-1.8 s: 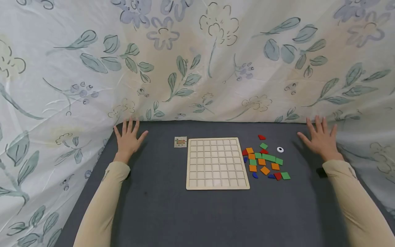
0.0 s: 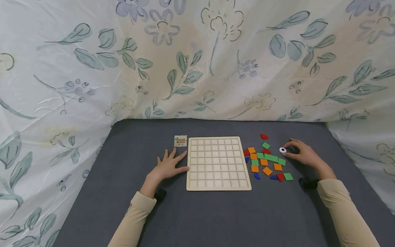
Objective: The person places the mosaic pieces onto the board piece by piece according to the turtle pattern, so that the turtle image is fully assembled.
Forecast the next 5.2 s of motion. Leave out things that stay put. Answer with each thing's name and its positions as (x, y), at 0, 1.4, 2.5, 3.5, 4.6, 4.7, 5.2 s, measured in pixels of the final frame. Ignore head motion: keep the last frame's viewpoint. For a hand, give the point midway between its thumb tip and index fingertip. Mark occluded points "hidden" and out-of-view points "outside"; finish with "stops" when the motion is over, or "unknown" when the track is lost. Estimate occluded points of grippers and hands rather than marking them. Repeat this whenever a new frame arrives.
white eye tile: (283, 150) (256, 138) (217, 139) (197, 146) (194, 147) stops
right hand: (285, 152) (258, 139) (219, 139) (198, 146) (195, 146) (196, 146) (201, 145)

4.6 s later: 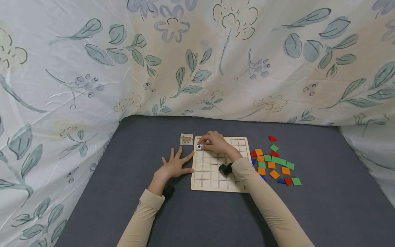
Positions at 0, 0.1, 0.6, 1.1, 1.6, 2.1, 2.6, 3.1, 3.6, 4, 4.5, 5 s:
green square tile: (290, 165) (290, 165) (290, 165) (290, 165) (290, 165) (290, 165) (290, 165) (290, 165) (290, 165) (291, 164) (287, 160) (267, 153)
right hand: (201, 146) (201, 146) (207, 145) (220, 146) (237, 147) (255, 149) (277, 151) (289, 160) (293, 166) (294, 167) (291, 162) (271, 155)

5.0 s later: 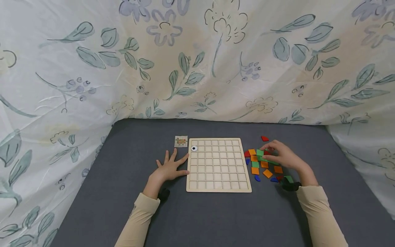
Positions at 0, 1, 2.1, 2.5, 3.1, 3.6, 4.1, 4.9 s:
green square tile: (260, 153) (217, 150) (196, 155) stops
right hand: (263, 155) (220, 151) (198, 155) (197, 156) (196, 155) (200, 154) (212, 151) (237, 148)

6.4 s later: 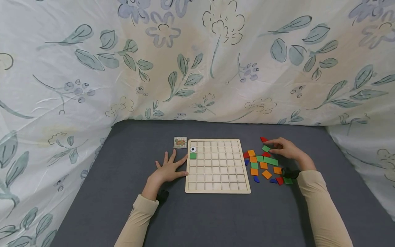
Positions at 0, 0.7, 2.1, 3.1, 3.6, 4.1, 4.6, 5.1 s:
green square tile: (266, 148) (266, 148) (226, 145) (205, 151) (201, 155) stops
right hand: (270, 148) (270, 148) (229, 147) (207, 153) (203, 156) (203, 157) (205, 156) (217, 153)

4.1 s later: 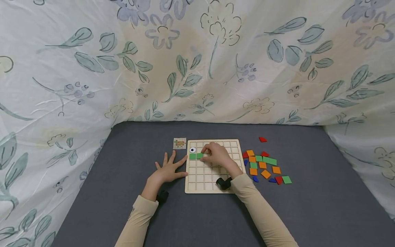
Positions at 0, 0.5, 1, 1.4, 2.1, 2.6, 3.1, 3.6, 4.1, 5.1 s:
red quarter-circle tile: (262, 139) (262, 139) (262, 139) (262, 139) (262, 139) (263, 140) (262, 141) (254, 140) (241, 140) (215, 143)
right hand: (202, 157) (204, 157) (216, 153) (230, 149) (256, 143) (266, 140) (265, 142) (258, 141) (243, 141) (216, 145)

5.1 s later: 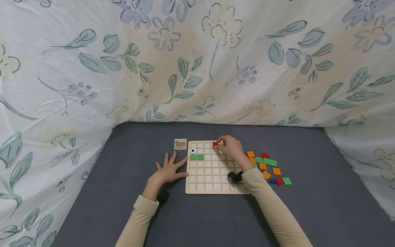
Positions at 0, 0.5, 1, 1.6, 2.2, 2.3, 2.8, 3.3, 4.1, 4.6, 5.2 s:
red quarter-circle tile: (215, 144) (205, 147) (201, 149) stops
right hand: (217, 146) (207, 149) (203, 151) (201, 151) (202, 151) (203, 151) (211, 150) (224, 151) (245, 154) (249, 156) (248, 157)

